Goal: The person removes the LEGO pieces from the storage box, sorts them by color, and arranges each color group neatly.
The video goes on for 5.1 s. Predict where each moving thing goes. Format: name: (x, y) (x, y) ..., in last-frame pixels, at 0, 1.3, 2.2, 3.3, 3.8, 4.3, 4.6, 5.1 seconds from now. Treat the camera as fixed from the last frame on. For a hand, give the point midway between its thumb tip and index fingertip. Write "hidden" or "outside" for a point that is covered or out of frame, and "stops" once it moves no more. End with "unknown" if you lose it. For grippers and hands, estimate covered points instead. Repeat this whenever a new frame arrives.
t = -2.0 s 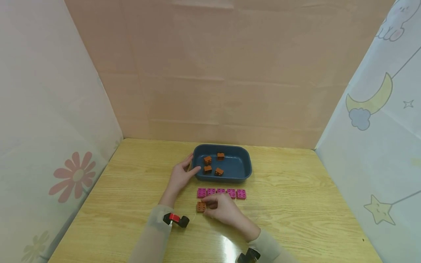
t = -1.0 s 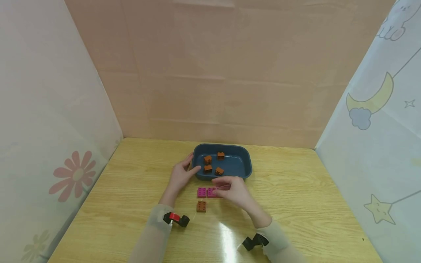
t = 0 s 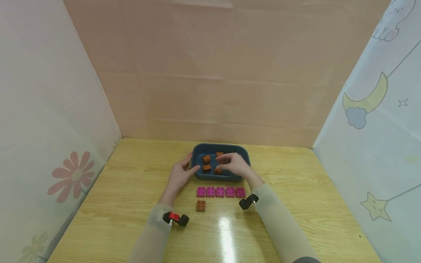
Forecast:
orange LEGO brick: (218, 171) (219, 169) (219, 169) (221, 164) (221, 179) (220, 188) (220, 190) (218, 195)
right hand: (219, 165) (221, 170) (220, 171) (222, 166) (224, 182) (223, 190) (222, 193) (221, 199)

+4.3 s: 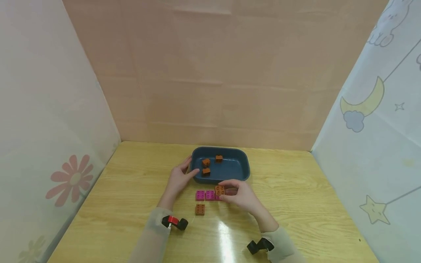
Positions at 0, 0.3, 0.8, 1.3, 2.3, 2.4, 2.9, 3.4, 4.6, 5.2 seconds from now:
orange LEGO brick: (220, 191) (219, 193) (217, 198) (214, 204) (210, 209) stops
right hand: (222, 193) (221, 196) (220, 202) (217, 209) (213, 215) (213, 215) (213, 214) (214, 213) (221, 187) (221, 171)

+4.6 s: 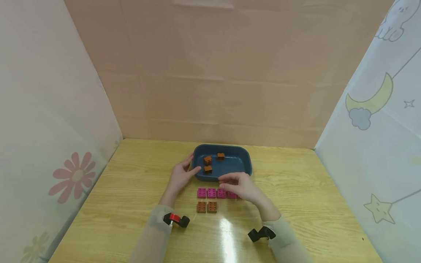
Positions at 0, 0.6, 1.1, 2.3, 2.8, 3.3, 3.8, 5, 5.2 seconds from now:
orange LEGO brick: (208, 169) (208, 169) (208, 169) (207, 169) (208, 170) (207, 170) (210, 170) (218, 169) (220, 171)
right hand: (223, 185) (223, 169) (217, 163) (212, 168) (210, 168) (211, 171) (211, 171) (219, 170) (222, 173)

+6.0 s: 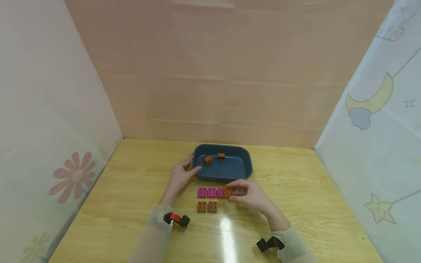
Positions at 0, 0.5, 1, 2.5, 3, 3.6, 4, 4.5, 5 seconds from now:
orange LEGO brick: (228, 192) (227, 199) (224, 204) (223, 207) stops
right hand: (231, 195) (231, 203) (227, 208) (225, 210) (229, 178) (214, 159) (212, 161) stops

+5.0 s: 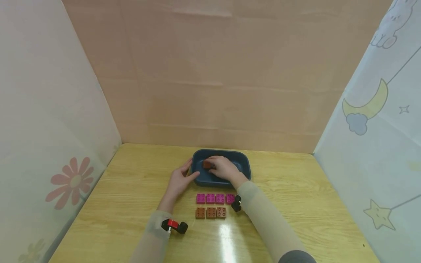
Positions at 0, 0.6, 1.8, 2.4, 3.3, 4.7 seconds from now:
orange LEGO brick: (207, 165) (207, 167) (217, 172) (240, 193) (235, 208) (232, 212)
right hand: (209, 168) (208, 169) (220, 175) (244, 196) (238, 212) (238, 209)

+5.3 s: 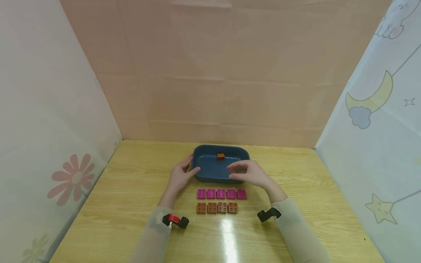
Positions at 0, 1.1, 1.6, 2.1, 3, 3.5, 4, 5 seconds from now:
orange LEGO brick: (220, 156) (220, 156) (219, 156) (218, 159) (218, 160) (219, 157) (227, 166) (247, 197)
right hand: (233, 174) (224, 153) (223, 156) (221, 160) (222, 161) (222, 159) (231, 169) (253, 200)

